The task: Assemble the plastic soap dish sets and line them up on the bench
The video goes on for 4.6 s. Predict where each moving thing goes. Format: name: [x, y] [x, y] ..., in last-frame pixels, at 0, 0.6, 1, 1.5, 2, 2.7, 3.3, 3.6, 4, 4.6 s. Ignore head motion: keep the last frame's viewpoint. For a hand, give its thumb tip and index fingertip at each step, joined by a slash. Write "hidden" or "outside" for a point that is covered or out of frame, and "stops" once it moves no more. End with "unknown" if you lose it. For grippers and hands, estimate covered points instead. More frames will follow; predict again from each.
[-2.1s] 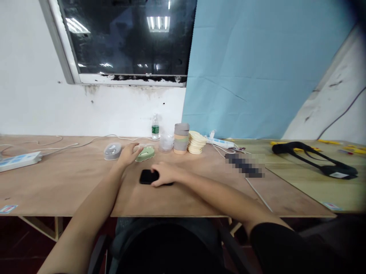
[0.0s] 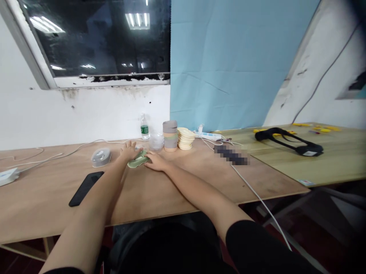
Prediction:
green soap dish base: [139, 160] [138, 170] [139, 171] [139, 171] [139, 171] [139, 171] [139, 171] [142, 167] [150, 157] [148, 151]
clear plastic lid: [136, 151] [141, 155] [143, 157] [143, 154] [136, 144] [155, 141] [156, 140] [156, 140] [156, 140] hidden
left hand: [143, 149]/[136, 144] [143, 162]/[142, 157] [142, 162]/[140, 155] [139, 154]/[137, 150] [130, 148]/[126, 141] [143, 151]/[141, 147] [142, 153]/[140, 153] [137, 148]/[139, 152] [151, 163]/[147, 149] [146, 156]/[142, 148]
right hand: [144, 164]/[143, 157] [151, 153]/[149, 149] [147, 165]/[146, 154] [149, 151]/[148, 149] [142, 158]/[140, 151] [157, 141]/[155, 138] [152, 154]/[151, 146] [144, 176]/[143, 164] [154, 154]/[154, 151] [156, 152]/[156, 145]

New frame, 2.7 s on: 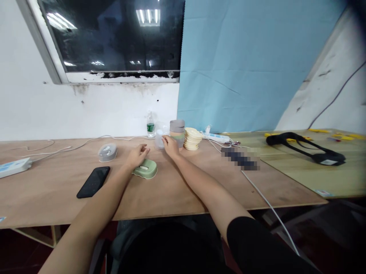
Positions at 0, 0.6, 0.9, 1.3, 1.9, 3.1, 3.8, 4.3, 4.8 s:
green soap dish base: [145, 169] [145, 169] [147, 164] [156, 155] [155, 150] [156, 157] [156, 158] [153, 157] [154, 155]
cream soap dish tray: hidden hidden hidden hidden [156, 155] [157, 157] [155, 156] [165, 141] [212, 127]
left hand: [149, 149]/[147, 145] [148, 151]/[145, 151] [143, 145]/[145, 150] [157, 161]/[152, 147] [152, 154]/[148, 145] [156, 159]/[156, 148] [154, 155]/[153, 148] [147, 149]/[149, 148] [151, 152]/[149, 148]
right hand: [163, 139]/[161, 137] [158, 152]/[157, 144] [149, 174]/[148, 162] [160, 153]/[160, 149] [161, 151]/[162, 143] [167, 154]/[168, 153] [167, 154]/[167, 153] [177, 145]/[179, 137] [208, 137]/[212, 135]

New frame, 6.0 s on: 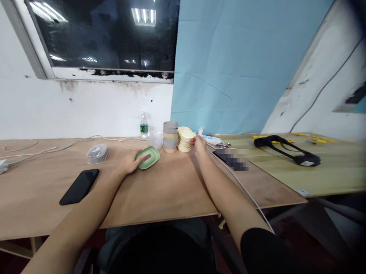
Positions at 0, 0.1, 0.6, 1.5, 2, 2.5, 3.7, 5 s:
green soap dish base: [148, 158] [148, 158] [150, 160] [150, 161] [147, 158] [149, 158] [154, 158] [164, 157]
grey soap dish base: [97, 155] [97, 155] [97, 155] [97, 155] [97, 155] [97, 155] [110, 151] [141, 162]
clear plastic lid: [97, 151] [97, 151] [97, 151] [97, 151] [97, 151] [97, 151] [110, 148] [141, 157]
left hand: [146, 155]/[145, 151] [146, 155]/[145, 151] [145, 157]/[146, 153] [146, 158]/[145, 152] [145, 158]/[144, 149] [147, 159]/[144, 148] [129, 153]/[122, 150] [144, 161]/[141, 152]
right hand: [194, 137]/[194, 135] [194, 137]/[195, 134] [196, 136]/[199, 134] [194, 138]/[194, 139] [159, 157]/[158, 153] [160, 157]/[163, 161] [162, 155]/[166, 159] [170, 151]/[172, 156]

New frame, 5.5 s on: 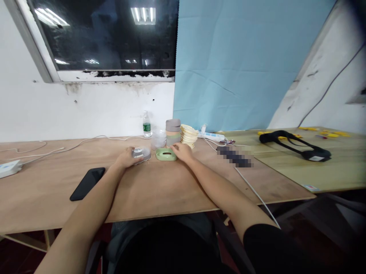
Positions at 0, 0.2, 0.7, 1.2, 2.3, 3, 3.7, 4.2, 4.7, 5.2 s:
grey soap dish base: [141, 156] [141, 161] [148, 167] [148, 167] [148, 167] [152, 166] [154, 159] [154, 161] [154, 159] [157, 156]
clear plastic lid: [140, 152] [140, 156] [147, 153] [146, 140] [157, 139] [159, 135] stops
left hand: [143, 159]/[135, 149] [140, 164]/[138, 152] [143, 152]/[144, 152] [134, 140]/[143, 143] [151, 155]/[152, 155] [150, 157]/[152, 149] [149, 157]/[146, 142] [149, 156]/[148, 146] [152, 159]/[150, 147] [155, 163]/[153, 150]
right hand: [171, 147]/[172, 147] [162, 155]/[163, 150] [156, 160]/[154, 147] [150, 158]/[147, 150] [161, 138]/[158, 136] [156, 171]/[158, 163] [160, 156]/[161, 158] [159, 157]/[161, 160] [160, 153]/[163, 158] [165, 149]/[166, 155]

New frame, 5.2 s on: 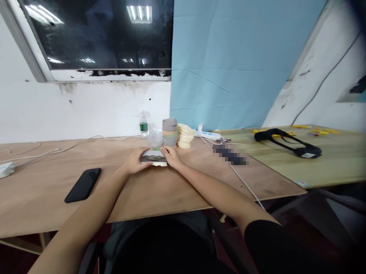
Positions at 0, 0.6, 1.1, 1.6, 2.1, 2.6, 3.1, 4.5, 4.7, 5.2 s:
grey soap dish base: [153, 156] [153, 150] [171, 138] [163, 151] stops
cream soap dish tray: [157, 163] [152, 168] [152, 168] [152, 168] [152, 168] [152, 168] [152, 168] [152, 168] [152, 169] [155, 165]
left hand: [151, 163]/[150, 150] [148, 155]/[145, 144] [151, 160]/[152, 155] [154, 165]/[154, 160] [155, 168]/[156, 159] [154, 164]/[152, 159] [154, 163]/[153, 159] [154, 165]/[154, 160] [153, 168]/[154, 160] [155, 172]/[155, 157]
right hand: [162, 149]/[163, 155] [159, 155]/[162, 150] [181, 137]/[180, 138] [175, 143]/[175, 147] [164, 159]/[166, 147] [166, 155]/[166, 147] [168, 154]/[166, 151] [167, 154]/[166, 151] [166, 154]/[165, 150] [157, 177]/[153, 161]

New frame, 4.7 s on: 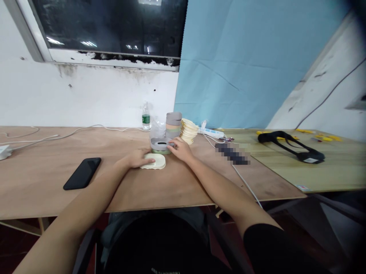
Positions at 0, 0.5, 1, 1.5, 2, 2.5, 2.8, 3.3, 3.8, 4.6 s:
cream soap dish tray: [153, 161] [156, 158] [169, 140] [193, 147] [190, 152] stops
left hand: [154, 161]/[155, 153] [156, 165]/[156, 150] [144, 143]/[145, 143] [121, 140]/[115, 144] unknown
right hand: [168, 147]/[167, 143] [158, 170]/[154, 154] [178, 137]/[179, 139] [197, 137]/[196, 141] [192, 145]/[193, 147] [189, 141]/[189, 142] [182, 142]/[181, 142] [177, 145]/[175, 144] [178, 145]/[176, 146] [178, 146]/[177, 149]

